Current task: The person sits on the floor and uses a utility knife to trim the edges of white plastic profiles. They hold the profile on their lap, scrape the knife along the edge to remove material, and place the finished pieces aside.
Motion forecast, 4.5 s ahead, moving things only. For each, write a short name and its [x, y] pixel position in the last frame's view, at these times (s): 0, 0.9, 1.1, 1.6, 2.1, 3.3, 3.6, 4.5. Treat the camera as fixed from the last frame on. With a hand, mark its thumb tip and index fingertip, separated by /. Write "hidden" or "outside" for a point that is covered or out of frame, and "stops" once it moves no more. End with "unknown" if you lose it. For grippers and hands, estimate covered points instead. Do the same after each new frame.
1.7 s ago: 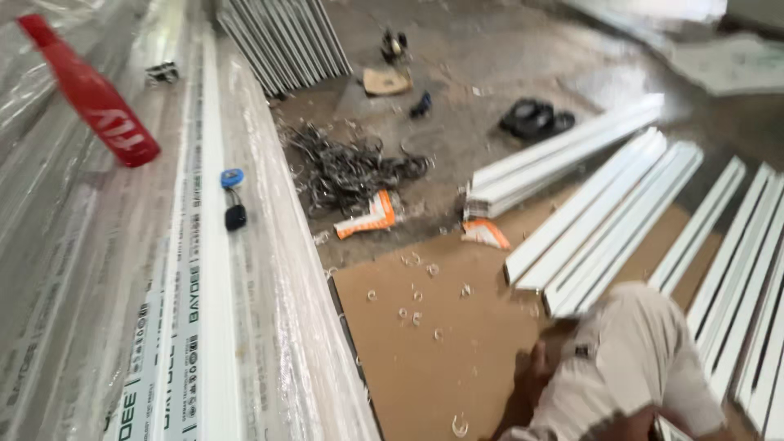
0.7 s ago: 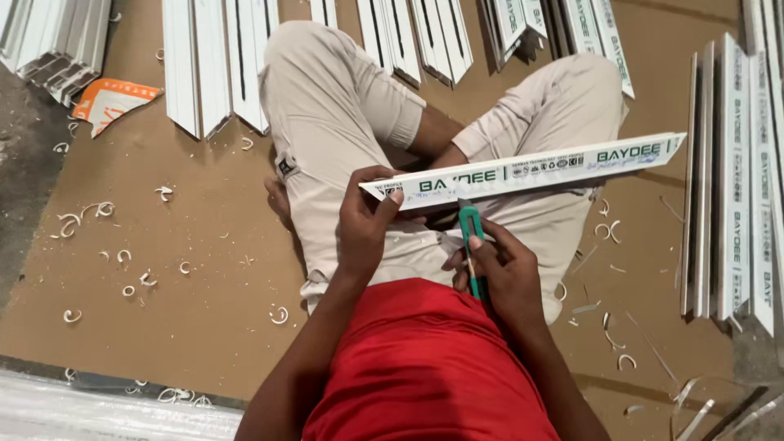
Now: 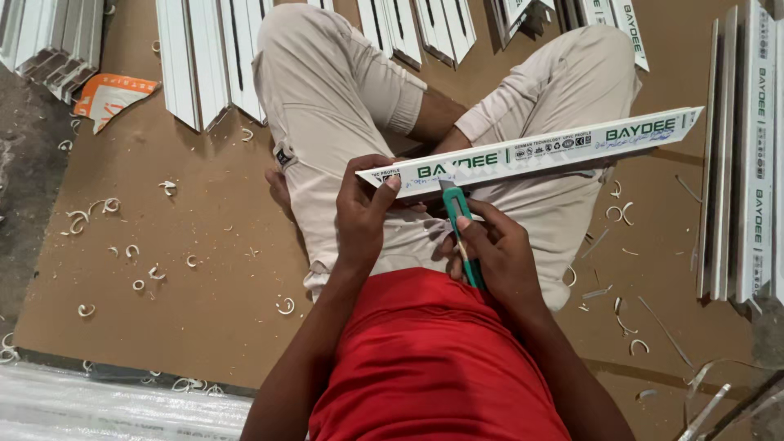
green utility knife: [462, 233] [471, 234] [465, 234] [462, 231] [461, 230] [456, 192] [443, 193] [457, 222]
right hand: [463, 221]/[451, 209] [470, 223]/[460, 207] [465, 222]/[453, 205] [462, 219]/[450, 204] [462, 216]/[449, 204] [456, 200]/[452, 174] [455, 199]/[451, 175] [467, 203]/[463, 208]

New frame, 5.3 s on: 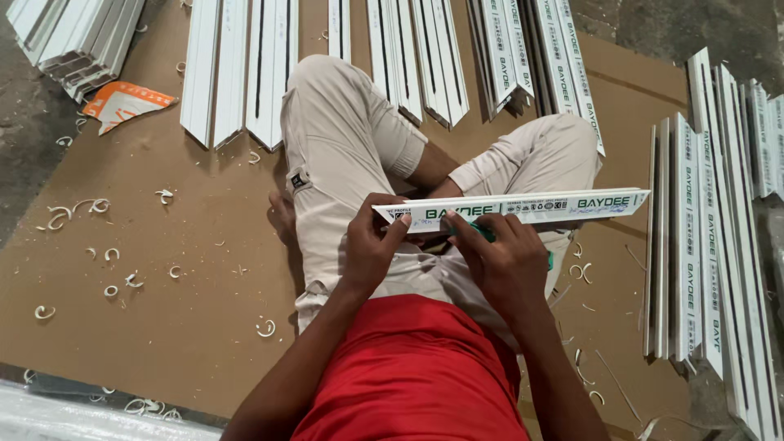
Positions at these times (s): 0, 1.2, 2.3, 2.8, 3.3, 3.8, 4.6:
green utility knife: [485, 234] [517, 244] [458, 251] [470, 246] [468, 242] [466, 243] [471, 235]
right hand: [455, 239]/[450, 212] [472, 223]/[471, 201] [428, 254]/[463, 207] [446, 244]/[462, 228] [447, 241]/[462, 226] [447, 242]/[458, 229] [453, 231]/[470, 220]

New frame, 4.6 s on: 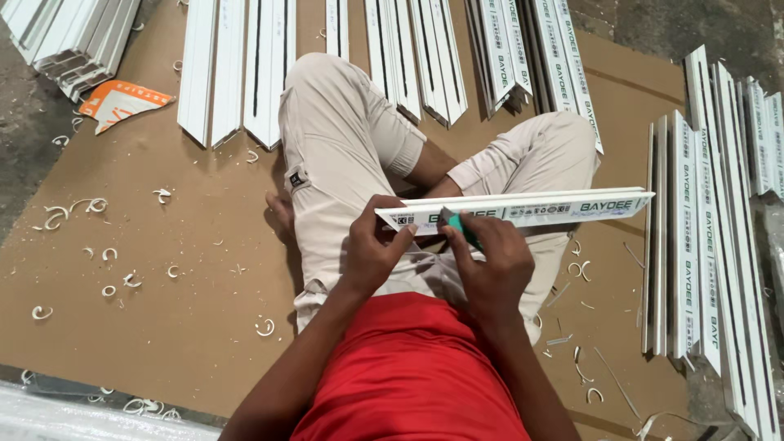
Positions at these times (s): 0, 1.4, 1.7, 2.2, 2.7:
green utility knife: [466, 233] [463, 238] [460, 240] [471, 244] [525, 272]
right hand: [448, 229]/[464, 217] [441, 236]/[457, 221] [441, 241]/[451, 216] [441, 236]/[438, 206] [441, 233]/[438, 214]

